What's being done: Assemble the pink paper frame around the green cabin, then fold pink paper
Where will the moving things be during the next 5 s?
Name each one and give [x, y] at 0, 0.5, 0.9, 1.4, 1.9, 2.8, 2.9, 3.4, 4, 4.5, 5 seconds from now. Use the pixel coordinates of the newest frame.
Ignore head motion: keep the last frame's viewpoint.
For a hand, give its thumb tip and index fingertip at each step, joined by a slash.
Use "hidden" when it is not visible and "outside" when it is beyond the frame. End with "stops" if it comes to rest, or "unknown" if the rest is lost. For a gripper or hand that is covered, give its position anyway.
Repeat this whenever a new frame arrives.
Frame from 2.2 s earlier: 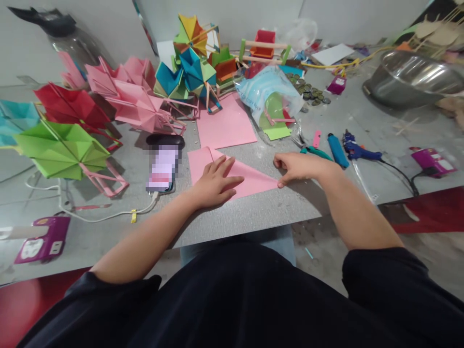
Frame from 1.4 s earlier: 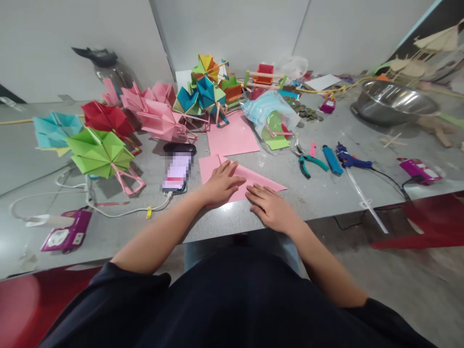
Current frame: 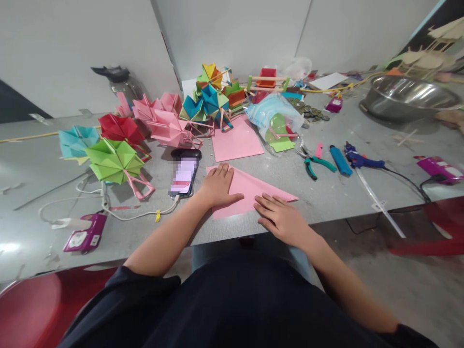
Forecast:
pink paper sheet: [245, 191] [246, 194] [247, 194] [248, 195] [251, 196] [246, 198] [248, 198] [250, 193] [264, 175] [233, 172] [244, 177]
left hand: [244, 196]/[233, 169] [240, 196]/[234, 172] [245, 199]/[237, 172] [245, 198]/[239, 171] [244, 198]/[238, 171] [243, 188]/[234, 169] [243, 188]/[234, 168] [228, 173]/[228, 162] [241, 181]/[243, 177] [223, 164]/[219, 164] [224, 172]/[207, 159]
right hand: [258, 219]/[250, 207] [225, 198]/[234, 176] [246, 210]/[255, 185] [290, 225]/[303, 201] [260, 254]/[262, 222] [253, 211]/[257, 189] [261, 210]/[264, 193] [288, 193]/[288, 197] [291, 209]/[285, 208] [265, 221]/[259, 209] [260, 164]/[260, 150]

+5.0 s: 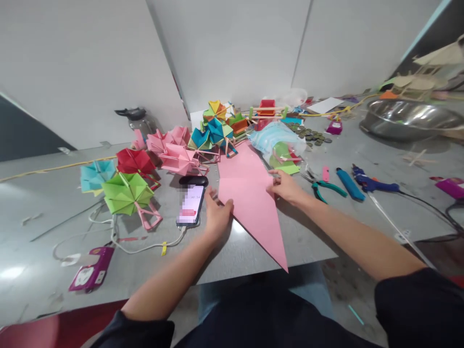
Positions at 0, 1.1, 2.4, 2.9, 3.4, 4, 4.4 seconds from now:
pink paper sheet: [252, 203] [258, 218] [263, 211] stops
left hand: [231, 200]/[214, 186] [269, 240]/[257, 220] [264, 269]/[259, 237] [261, 265]/[252, 227] stops
right hand: [267, 190]/[265, 174] [268, 210]/[265, 210] [250, 219]/[240, 210] [253, 224]/[240, 212] stops

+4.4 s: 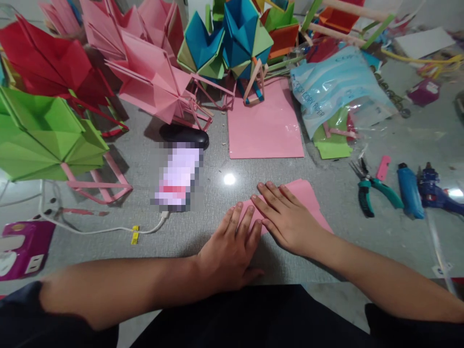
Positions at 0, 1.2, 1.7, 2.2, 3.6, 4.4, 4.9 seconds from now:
pink paper sheet: [286, 205] [272, 207] [287, 203] [277, 208] [249, 209] [249, 200] [250, 197]
small flat pink tool: [383, 168] [383, 168] [383, 168] [383, 168] [280, 196] [274, 169] [264, 194]
left hand: [263, 272]/[259, 221] [261, 273]/[258, 219] [259, 255]/[253, 211] [257, 254]/[250, 209] [260, 218]/[255, 183] [263, 212]/[260, 174] [249, 203]/[254, 176]
right hand: [262, 220]/[248, 197] [266, 212]/[287, 169] [265, 223]/[245, 203] [282, 212]/[292, 182] [290, 196]/[285, 199] [277, 172]/[272, 172] [268, 191]/[265, 196]

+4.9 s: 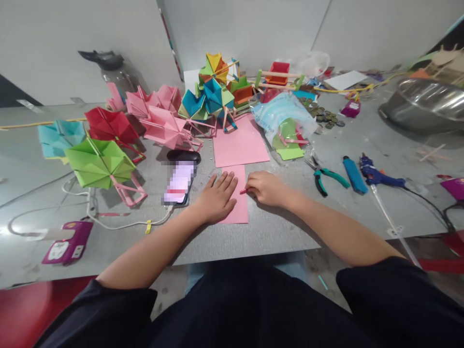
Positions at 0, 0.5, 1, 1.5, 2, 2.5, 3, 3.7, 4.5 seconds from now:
pink paper sheet: [235, 195] [233, 195] [236, 200] [238, 202] [238, 199] [238, 196] [238, 194] [233, 196] [233, 214]
small flat pink tool: [245, 191] [246, 217] [253, 212] [249, 207] [251, 176] [248, 189] [246, 223] [271, 166] [282, 167]
left hand: [234, 199]/[236, 180] [237, 200]/[237, 179] [239, 212]/[239, 186] [244, 225]/[242, 191] unknown
right hand: [247, 188]/[246, 193] [249, 215]/[250, 222] [260, 210]/[260, 214] [248, 208]/[256, 213] [249, 176]/[256, 182] [246, 190]/[251, 193] [244, 224]/[252, 228] [268, 168]/[268, 169] [253, 185]/[251, 187]

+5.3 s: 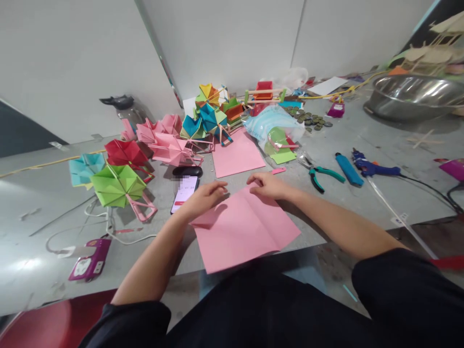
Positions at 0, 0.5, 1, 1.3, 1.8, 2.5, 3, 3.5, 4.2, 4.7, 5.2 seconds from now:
pink paper sheet: [243, 228] [259, 221] [259, 221] [257, 222] [257, 221] [254, 222] [255, 214] [253, 213] [251, 206] [244, 202] [226, 207]
left hand: [226, 189]/[227, 186] [248, 216]/[250, 201] [243, 212]/[244, 205] [244, 213]/[244, 205] [244, 214]/[247, 205] [242, 212]/[246, 204] [247, 217]/[244, 200] [248, 221]/[244, 201] [249, 220]/[247, 205] [247, 216]/[244, 203] [254, 237]/[255, 217]
right hand: [250, 191]/[246, 185] [252, 189]/[248, 186] [252, 189]/[251, 189] [252, 189]/[251, 190] [252, 186]/[252, 190] [253, 188]/[254, 192] [256, 184]/[253, 179] [255, 185]/[252, 183] [259, 187]/[257, 191] [257, 187]/[256, 183] [260, 189]/[260, 192]

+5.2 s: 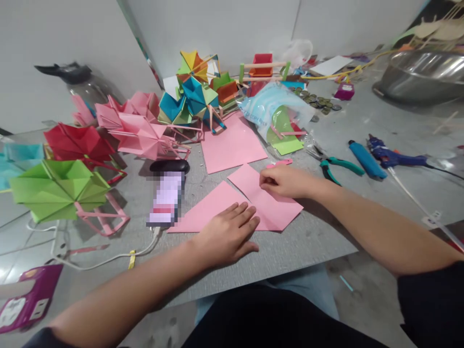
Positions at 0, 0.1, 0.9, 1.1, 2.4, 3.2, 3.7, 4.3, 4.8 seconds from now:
pink paper sheet: [221, 211] [221, 211] [217, 215] [217, 214] [213, 215] [221, 217] [244, 211] [238, 199] [251, 182]
pink paper strip: [265, 196] [267, 197] [254, 191] [255, 191] [319, 153] [291, 138] [290, 143] stops
left hand: [259, 249]/[258, 222] [260, 257]/[258, 222] [269, 276]/[266, 226] [274, 274]/[270, 224] [270, 268]/[271, 226] [244, 226]/[242, 200] [222, 211]/[223, 177] [216, 241]/[222, 239] [223, 202]/[225, 194]
right hand: [262, 187]/[262, 190] [263, 187]/[263, 190] [265, 191]/[263, 190] [266, 194]/[264, 189] [330, 149]/[329, 154] [307, 136]/[301, 138] [261, 171]/[260, 169] [259, 175]/[269, 161] [265, 164]/[264, 158]

